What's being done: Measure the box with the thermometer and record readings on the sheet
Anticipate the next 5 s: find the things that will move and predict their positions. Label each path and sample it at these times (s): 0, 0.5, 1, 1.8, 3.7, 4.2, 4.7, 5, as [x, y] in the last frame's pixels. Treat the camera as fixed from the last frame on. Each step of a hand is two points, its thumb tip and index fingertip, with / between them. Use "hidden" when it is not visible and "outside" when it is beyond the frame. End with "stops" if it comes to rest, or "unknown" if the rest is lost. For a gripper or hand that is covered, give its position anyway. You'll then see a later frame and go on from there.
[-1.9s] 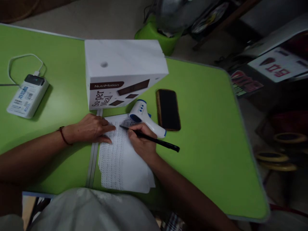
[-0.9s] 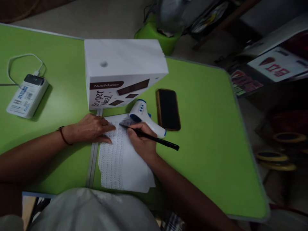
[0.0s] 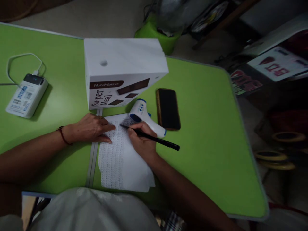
black pen: [150, 137] [151, 137] [149, 135] [149, 136] [132, 151] stops
white and blue infrared thermometer: [146, 117] [146, 117] [146, 117] [146, 117] [138, 115] [158, 136] [149, 132] [149, 132]
white NutriMotion Super Meal box: [123, 73] [123, 73] [123, 73] [123, 73] [115, 78] [132, 102] [129, 104] [129, 104]
left hand: [114, 145]/[111, 129] [114, 145]/[111, 129] [114, 145]/[112, 129] [114, 145]/[112, 129] [101, 105]/[91, 82] [111, 121]/[101, 100] [111, 124]/[102, 103] [112, 126]/[107, 101]
right hand: [129, 129]/[129, 130] [131, 129]/[131, 131] [129, 128]/[128, 129] [129, 128]/[129, 129] [138, 123]/[141, 111] [143, 151]/[135, 143] [135, 145]/[128, 137] [137, 145]/[128, 136]

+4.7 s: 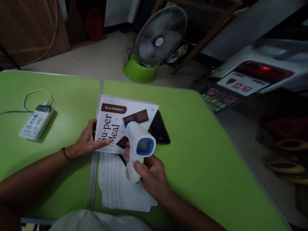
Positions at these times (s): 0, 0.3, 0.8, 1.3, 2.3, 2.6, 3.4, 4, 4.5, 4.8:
black pen: [124, 161] [124, 161] [124, 161] [124, 161] [124, 161] [122, 155] [142, 154] [138, 157] [136, 153] [134, 154]
white and blue infrared thermometer: [138, 148] [139, 148] [138, 149] [139, 150] [135, 134] stops
white NutriMotion Super Meal box: [123, 124] [123, 124] [123, 125] [123, 122] [112, 103] [118, 99] stops
left hand: [109, 142]/[101, 124] [111, 144]/[105, 123] [110, 144]/[105, 122] [108, 144]/[102, 122] [100, 125]/[88, 104] [104, 134]/[95, 127] [115, 166]/[113, 145] [115, 162]/[111, 150] stops
right hand: [130, 160]/[125, 153] [132, 161]/[125, 153] [132, 161]/[126, 156] [131, 165]/[129, 163] [135, 141]/[138, 132] [124, 159]/[120, 154] [129, 149]/[129, 147] [130, 150]/[129, 150] [129, 149]/[127, 150] [127, 149]/[126, 151]

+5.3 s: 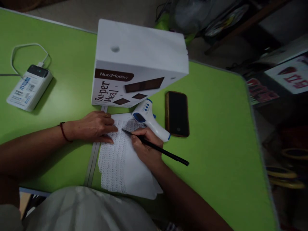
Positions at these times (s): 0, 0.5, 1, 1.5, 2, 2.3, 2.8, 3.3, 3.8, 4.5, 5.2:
right hand: [133, 135]/[132, 137] [134, 135]/[133, 136] [135, 135]/[135, 137] [135, 136]/[133, 138] [134, 137]/[133, 139] [134, 137]/[133, 139] [134, 137]/[134, 140] [132, 139]/[132, 141] [134, 138]/[134, 141] [132, 139]/[132, 143] [134, 139]/[135, 143]

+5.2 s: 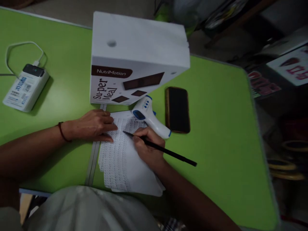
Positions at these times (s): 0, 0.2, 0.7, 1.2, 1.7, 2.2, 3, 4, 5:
right hand: [134, 137]/[135, 141] [135, 137]/[135, 141] [134, 135]/[134, 137] [136, 133]/[135, 135] [137, 132]/[137, 135] [139, 132]/[139, 134] [137, 133]/[137, 136] [137, 135]/[137, 138] [137, 136]/[137, 139]

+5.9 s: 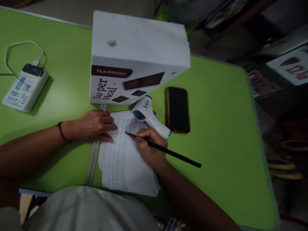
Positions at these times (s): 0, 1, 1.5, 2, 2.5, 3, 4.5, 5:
black pen: [163, 149] [164, 149] [164, 150] [153, 157] [128, 149] stops
white and blue infrared thermometer: [150, 116] [150, 116] [150, 116] [150, 116] [143, 112] [171, 123] [150, 130] [150, 131]
white NutriMotion Super Meal box: [136, 60] [136, 60] [136, 60] [136, 60] [127, 67] [126, 72] [137, 93] [139, 93]
left hand: [115, 143]/[112, 131] [116, 143]/[112, 130] [116, 143]/[112, 130] [116, 139]/[113, 127] [105, 102]/[85, 63] [105, 103]/[89, 69] [113, 121]/[111, 87] [112, 121]/[111, 91]
right hand: [137, 137]/[138, 140] [137, 138]/[139, 143] [137, 139]/[139, 143] [134, 139]/[130, 139] [140, 125]/[144, 111] [145, 135]/[167, 117] [139, 148]/[130, 136] [139, 148]/[131, 137]

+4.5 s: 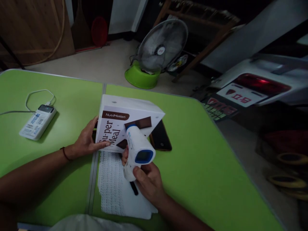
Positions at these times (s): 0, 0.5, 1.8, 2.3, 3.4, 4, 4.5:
black pen: [133, 187] [133, 187] [130, 158] [159, 173] [152, 163] stops
white and blue infrared thermometer: [137, 151] [137, 151] [137, 137] stops
white NutriMotion Super Meal box: [125, 123] [126, 122] [109, 97] stops
left hand: [110, 144]/[106, 119] [109, 144]/[106, 121] [105, 135]/[85, 112] [116, 164]/[114, 146] [114, 159]/[114, 146] stops
right hand: [132, 167]/[125, 157] [133, 168]/[126, 158] [130, 158]/[123, 152] [136, 158]/[132, 149] [128, 153]/[126, 155] stops

